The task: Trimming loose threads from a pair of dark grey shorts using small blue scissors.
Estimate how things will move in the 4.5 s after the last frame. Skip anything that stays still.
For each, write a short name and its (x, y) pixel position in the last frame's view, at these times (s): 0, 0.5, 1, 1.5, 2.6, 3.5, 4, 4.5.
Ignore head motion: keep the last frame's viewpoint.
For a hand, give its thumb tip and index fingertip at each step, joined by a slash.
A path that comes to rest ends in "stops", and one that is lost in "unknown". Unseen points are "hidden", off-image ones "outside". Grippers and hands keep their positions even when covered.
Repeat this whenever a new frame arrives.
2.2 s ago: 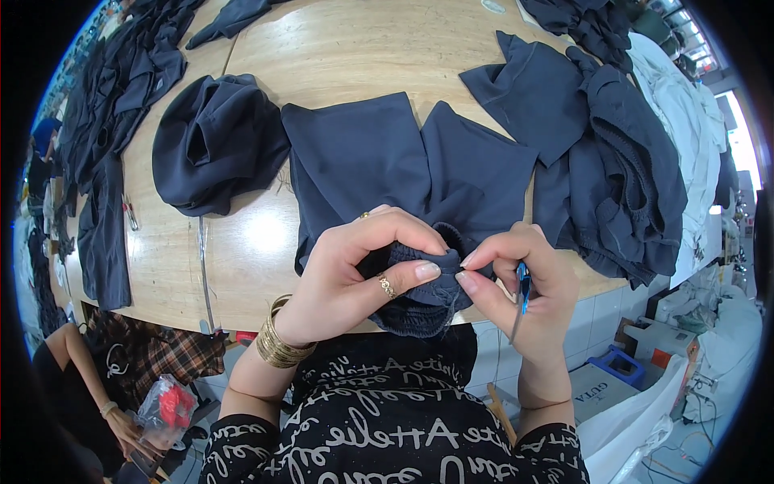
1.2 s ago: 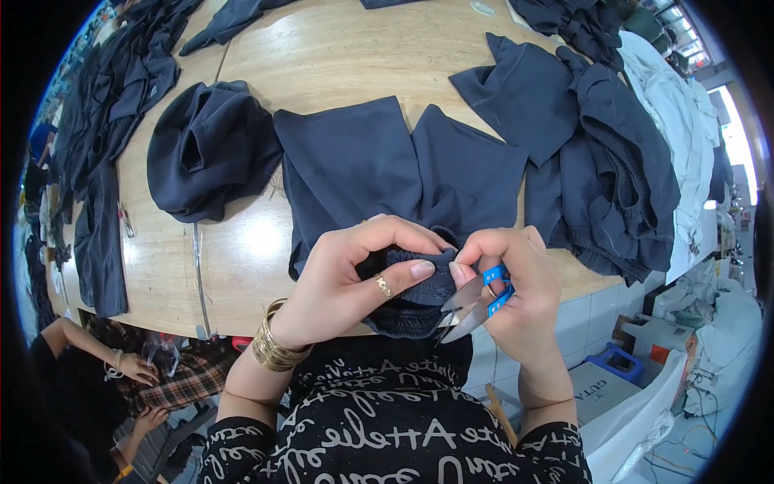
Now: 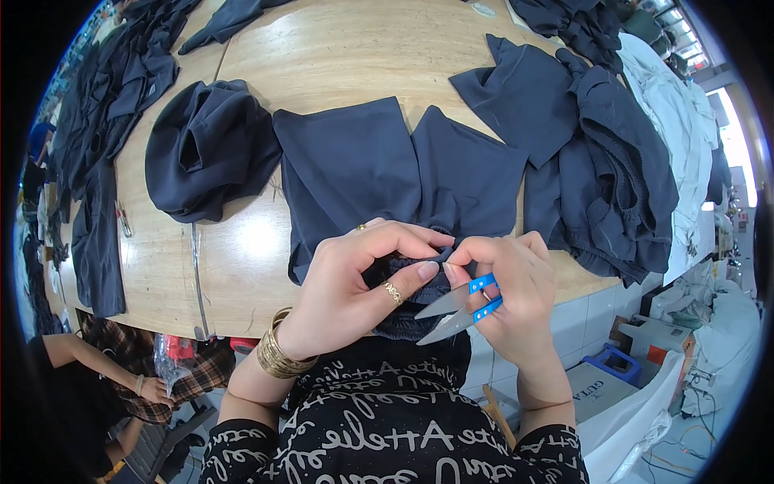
small blue scissors: (467, 306) (488, 301) (499, 269) (477, 303) stops
right hand: (455, 274)/(460, 263) (459, 270)/(465, 261) (467, 272)/(490, 257) (446, 303)/(455, 297) stops

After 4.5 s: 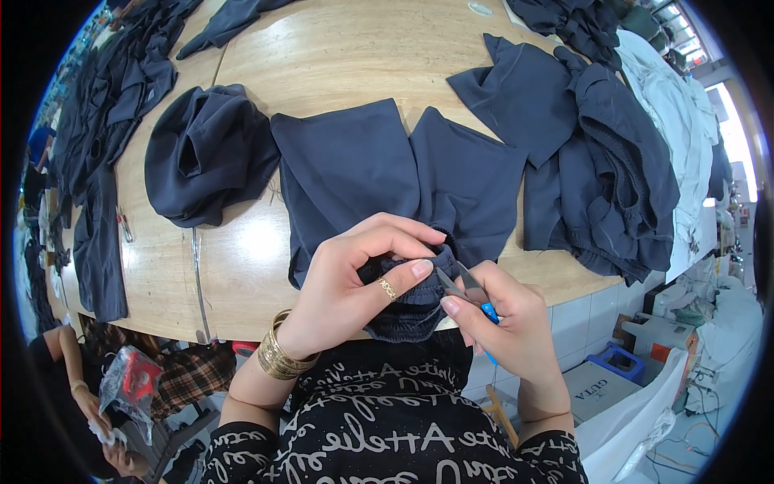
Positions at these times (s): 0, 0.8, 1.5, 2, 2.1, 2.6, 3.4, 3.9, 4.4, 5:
small blue scissors: (478, 304) (486, 295) (534, 249) (469, 263) (469, 264) (468, 264) (464, 265) (506, 251) (465, 286) (473, 256)
right hand: (445, 306)/(455, 296) (457, 290)/(464, 288) (478, 252)/(479, 243) (449, 277)/(472, 251) (448, 277)/(472, 251) (447, 275)/(471, 253) (443, 277)/(470, 252) (454, 244)/(461, 230) (442, 275)/(444, 257) (440, 284)/(464, 245)

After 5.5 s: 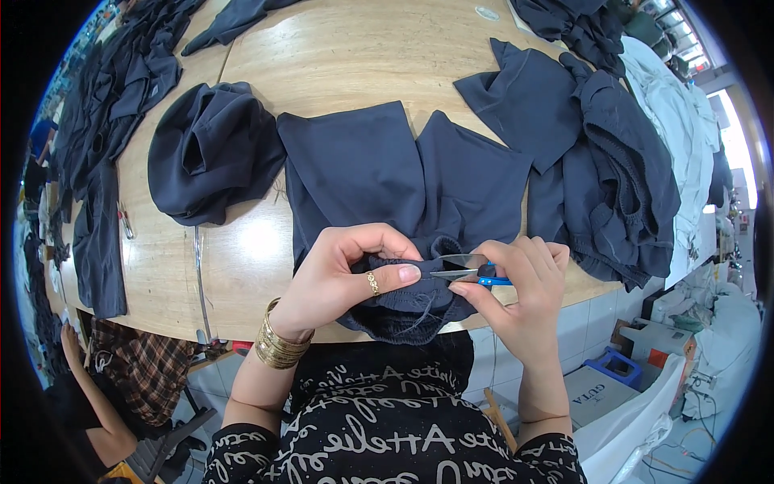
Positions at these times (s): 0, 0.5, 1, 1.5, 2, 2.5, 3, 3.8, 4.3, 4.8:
small blue scissors: (475, 271) (475, 271) (478, 272) (478, 275) (478, 276) (474, 272) (490, 315) (482, 322) (462, 321) (469, 303)
left hand: (415, 274)/(415, 263) (418, 274)/(418, 264) (424, 277)/(421, 268) (422, 280)/(422, 270) (424, 283)/(423, 272) (420, 281)/(420, 270) (422, 273)/(419, 267) (432, 275)/(425, 266) (434, 282)/(426, 271) (431, 284)/(425, 272)
right hand: (451, 288)/(481, 258) (456, 286)/(484, 257) (462, 287)/(490, 255) (468, 291)/(494, 259) (470, 292)/(494, 261) (458, 288)/(481, 259) (458, 282)/(466, 266) (465, 286)/(477, 268) (459, 289)/(465, 274) (456, 286)/(457, 272)

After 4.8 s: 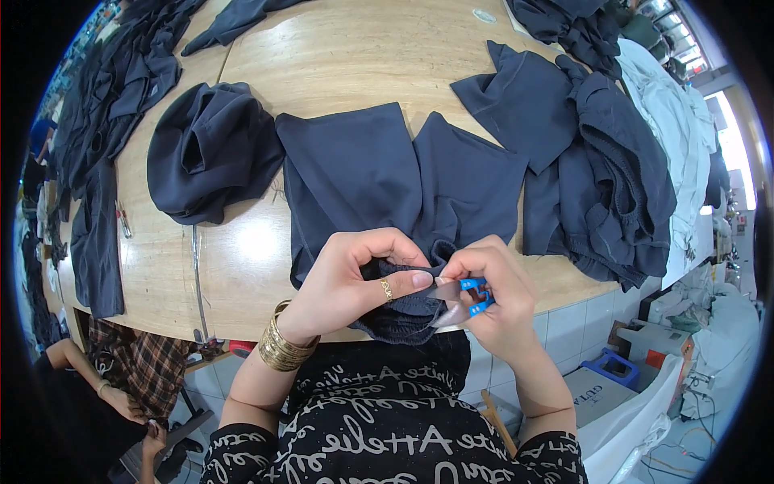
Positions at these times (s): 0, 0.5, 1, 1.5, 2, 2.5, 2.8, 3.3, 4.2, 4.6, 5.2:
small blue scissors: (464, 300) (481, 269) (459, 274) (468, 275) (462, 278) (490, 273) (466, 259) (469, 260) (452, 282) (446, 287) (463, 272)
left hand: (426, 282)/(421, 270) (411, 267)/(416, 263) (409, 267)/(414, 263) (410, 268)/(415, 264) (409, 269)/(410, 267) (401, 265)/(403, 259) (390, 260)/(392, 230) (391, 301)/(388, 290) (421, 269)/(408, 272) stops
right hand: (451, 284)/(452, 270) (454, 281)/(476, 252) (441, 288)/(469, 265) (446, 285)/(473, 269) (444, 287)/(472, 270) (441, 286)/(454, 260) (422, 279)/(425, 269) (429, 273)/(429, 273) (440, 294)/(460, 269) stops

